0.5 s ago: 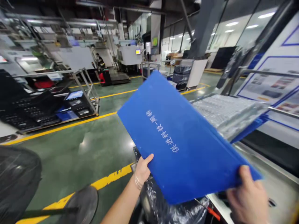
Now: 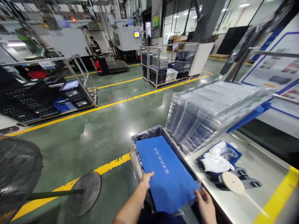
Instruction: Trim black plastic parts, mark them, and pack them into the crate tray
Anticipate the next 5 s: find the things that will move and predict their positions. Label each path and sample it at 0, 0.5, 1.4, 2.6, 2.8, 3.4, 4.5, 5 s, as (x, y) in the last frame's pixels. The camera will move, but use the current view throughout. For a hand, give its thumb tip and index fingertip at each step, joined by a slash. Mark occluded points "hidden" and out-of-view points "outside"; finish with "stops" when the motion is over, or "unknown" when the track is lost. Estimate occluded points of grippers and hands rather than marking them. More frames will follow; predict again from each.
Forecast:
blue plastic divider sheet: (164, 171) (160, 162) (158, 161) (155, 160) (160, 167) stops
clear plastic tray: (220, 100) (220, 100) (220, 100) (220, 100) (220, 100) (224, 95) (126, 121) (162, 162)
left hand: (152, 168)/(153, 169) (155, 166)/(150, 158) (190, 189)/(190, 178) (176, 167)/(174, 160) (190, 152)/(189, 144) (215, 126)/(212, 112) (135, 145)/(130, 141) (153, 176)/(148, 170)
right hand: (197, 185)/(197, 185) (203, 176)/(202, 175) unknown

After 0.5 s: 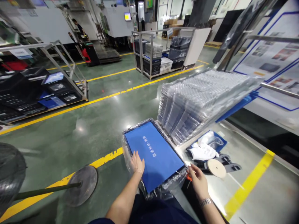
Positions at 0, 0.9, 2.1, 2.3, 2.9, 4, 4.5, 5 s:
clear plastic tray: (210, 89) (210, 89) (210, 89) (210, 89) (212, 85) (109, 117) (151, 155) (151, 154)
left hand: (144, 160)/(140, 152) (177, 178)/(178, 167) (164, 159)/(163, 153) (177, 145)/(177, 137) (200, 118)/(199, 104) (120, 142)/(115, 138) (143, 169)/(138, 163) unknown

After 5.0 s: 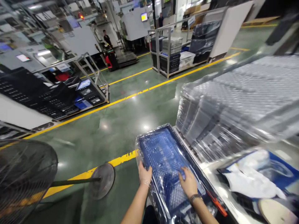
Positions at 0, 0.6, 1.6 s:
clear plastic tray: (166, 169) (168, 157) (169, 161)
right hand: (177, 171)/(179, 168) (177, 161)/(180, 156) (175, 163)/(178, 158)

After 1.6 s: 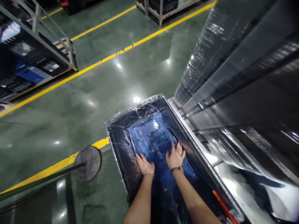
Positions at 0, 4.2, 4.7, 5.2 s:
black crate with clear plastic liner: (159, 162) (175, 189) (165, 208) (160, 195)
left hand: (150, 162)/(141, 154) (184, 214)/(180, 203) outside/(192, 223) outside/(196, 220)

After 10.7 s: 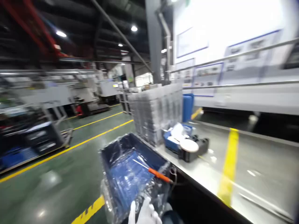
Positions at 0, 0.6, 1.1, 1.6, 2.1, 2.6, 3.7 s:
metal trimming knife: (266, 208) (266, 208) (266, 208) (266, 208) (266, 208) (293, 216) outside

